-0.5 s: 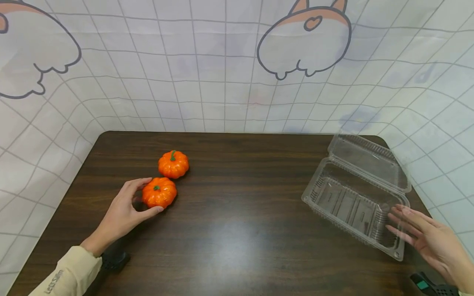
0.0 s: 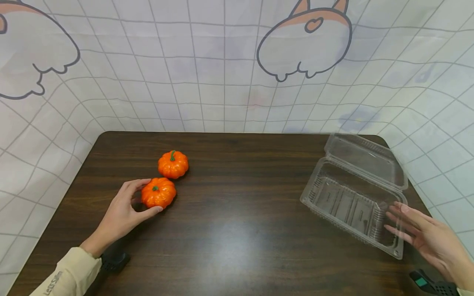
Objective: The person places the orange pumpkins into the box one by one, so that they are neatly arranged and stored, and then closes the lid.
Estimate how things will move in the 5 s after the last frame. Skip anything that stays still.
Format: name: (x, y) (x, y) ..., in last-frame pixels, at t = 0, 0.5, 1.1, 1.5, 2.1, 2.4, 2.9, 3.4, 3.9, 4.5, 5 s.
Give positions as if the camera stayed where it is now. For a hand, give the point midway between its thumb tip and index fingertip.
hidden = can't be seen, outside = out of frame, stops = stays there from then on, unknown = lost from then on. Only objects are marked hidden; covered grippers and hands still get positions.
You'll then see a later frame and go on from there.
small orange pumpkin: (159, 193) (157, 193) (157, 192) (159, 193) (171, 188) (178, 185) (196, 181) (214, 180) (231, 180) (243, 183) (252, 188)
clear plastic clamshell box: (355, 196) (341, 193) (324, 190) (310, 190) (289, 188) (280, 188) (266, 187) (255, 186) (250, 186) stops
left hand: (160, 192) (159, 192) (159, 192) (161, 192) (170, 188) (177, 186) (194, 182) (211, 181) (229, 181) (241, 183) (250, 186)

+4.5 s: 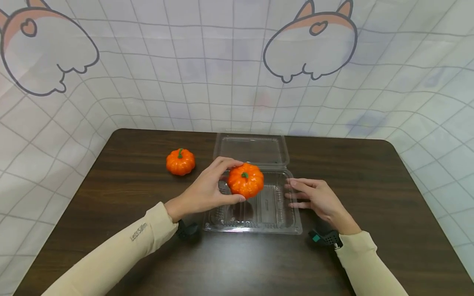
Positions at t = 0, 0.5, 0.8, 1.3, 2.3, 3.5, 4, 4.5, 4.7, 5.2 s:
small orange pumpkin: (246, 181) (255, 186) (257, 191) (263, 189) (265, 196) stops
left hand: (244, 181) (253, 185) (255, 189) (262, 187) (264, 194) (249, 180) (230, 169) (203, 155) (194, 149) (175, 142)

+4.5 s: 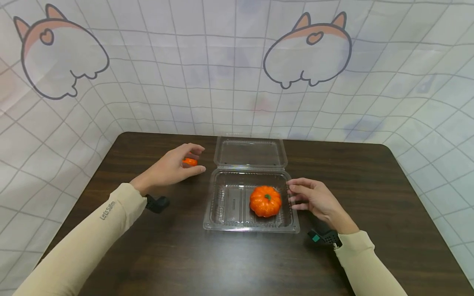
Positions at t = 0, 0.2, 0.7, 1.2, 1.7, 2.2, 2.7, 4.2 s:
small orange pumpkin: (189, 162) (189, 162) (189, 162) (189, 162) (189, 162) (182, 163) (182, 163) (182, 156)
left hand: (206, 159) (196, 154) (178, 147) (171, 149) (177, 157) (183, 160) (183, 162) (183, 155)

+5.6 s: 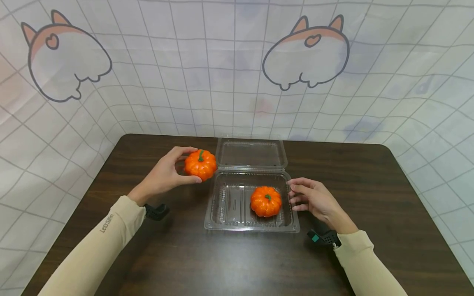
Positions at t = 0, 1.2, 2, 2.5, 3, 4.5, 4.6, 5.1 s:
small orange pumpkin: (201, 165) (224, 186) (233, 195) (236, 200) (238, 205) stops
left hand: (200, 165) (224, 185) (233, 192) (235, 197) (237, 201) (217, 154) (214, 151) (208, 147)

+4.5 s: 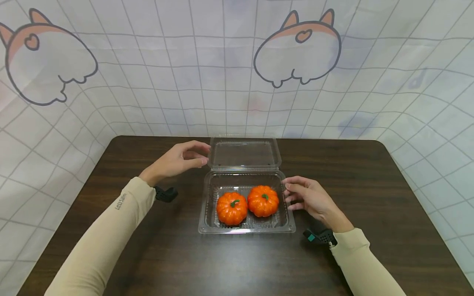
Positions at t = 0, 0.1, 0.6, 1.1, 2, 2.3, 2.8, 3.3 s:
left hand: (209, 156) (207, 152) (201, 148) (206, 148) (213, 149) (215, 148) (213, 145) (213, 141)

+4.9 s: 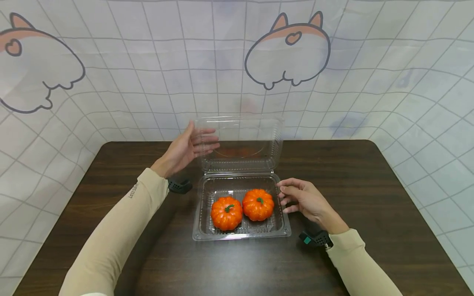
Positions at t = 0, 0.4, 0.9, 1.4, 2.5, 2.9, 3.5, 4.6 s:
clear plastic clamshell box: (240, 186) (240, 187) (239, 189) (240, 193) (241, 200) stops
left hand: (206, 127) (205, 123) (209, 129) (212, 137) (219, 170) (221, 184) (223, 200) (224, 216)
right hand: (275, 186) (276, 186) (275, 186) (275, 185) (277, 183) (281, 177) stops

